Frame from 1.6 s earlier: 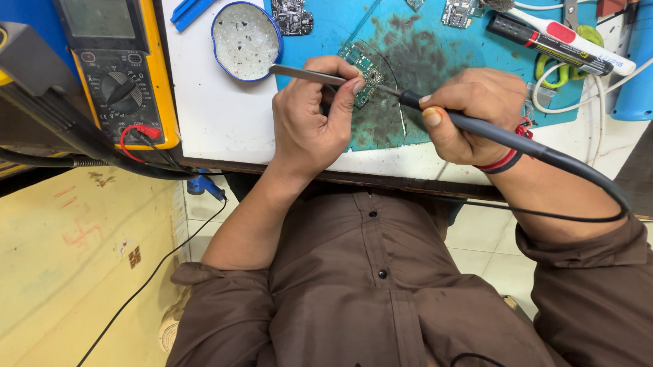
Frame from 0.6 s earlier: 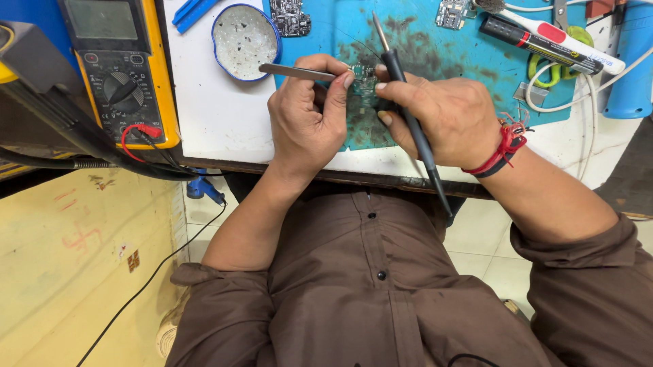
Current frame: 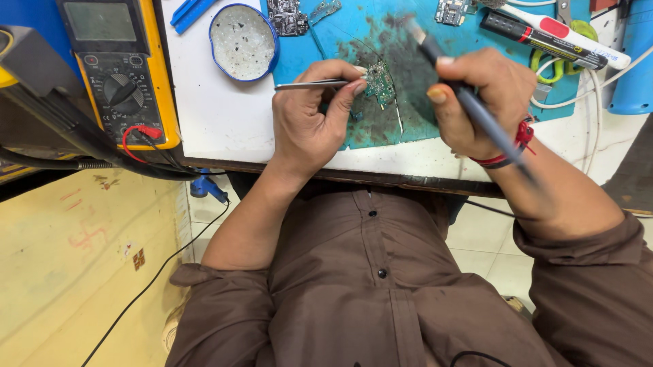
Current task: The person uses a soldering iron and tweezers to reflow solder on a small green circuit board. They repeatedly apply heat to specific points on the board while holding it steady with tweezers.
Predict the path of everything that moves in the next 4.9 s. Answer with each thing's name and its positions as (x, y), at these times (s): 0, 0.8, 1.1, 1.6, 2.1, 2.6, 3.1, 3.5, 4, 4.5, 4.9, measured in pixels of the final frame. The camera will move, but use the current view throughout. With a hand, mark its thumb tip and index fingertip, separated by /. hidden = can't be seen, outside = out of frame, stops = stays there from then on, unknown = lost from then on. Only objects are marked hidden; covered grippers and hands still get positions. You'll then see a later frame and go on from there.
soldering iron with dark grey handle: (469, 104) (462, 118) (462, 120) (456, 127) (457, 128) (458, 125) (457, 126) (459, 124) (459, 124) (458, 123) (457, 118)
right hand: (431, 88)/(447, 66) (430, 96)/(436, 95) (429, 97)/(434, 97) (422, 102)/(430, 101) (423, 101)/(432, 103) (425, 98)/(433, 99) (426, 101)/(435, 102) (426, 98)/(435, 99) (426, 97)/(436, 100) (425, 101)/(435, 96) (425, 95)/(435, 92)

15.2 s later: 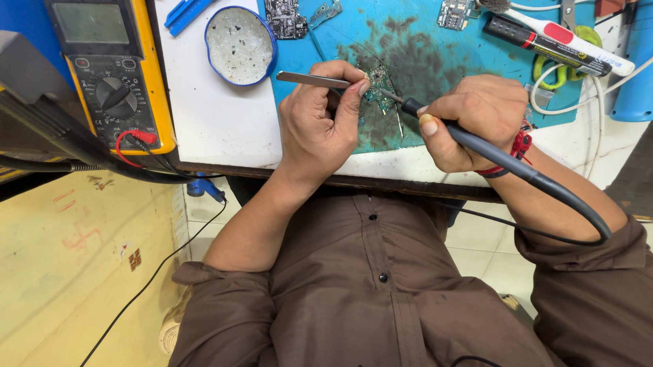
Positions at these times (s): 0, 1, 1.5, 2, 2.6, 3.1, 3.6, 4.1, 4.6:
soldering iron with dark grey handle: (461, 137) (410, 100) (419, 97) (432, 95) (480, 126) stops
metal tweezers: (323, 82) (306, 77) (285, 77) (299, 81) (331, 90) stops
small green circuit board: (380, 90) (368, 80) (384, 85) (378, 90) (385, 93) stops
left hand: (364, 81)/(360, 79) (350, 70)/(339, 62) (324, 67)/(314, 55) (348, 75)/(336, 62) (367, 89)/(363, 83) stops
right hand: (424, 111)/(434, 112) (394, 86)/(390, 70) (411, 90)/(397, 68) (399, 86)/(421, 42) (434, 100)/(443, 101) (427, 105)/(431, 104) (428, 105)/(433, 104) (429, 106)/(434, 106) (433, 101)/(440, 102)

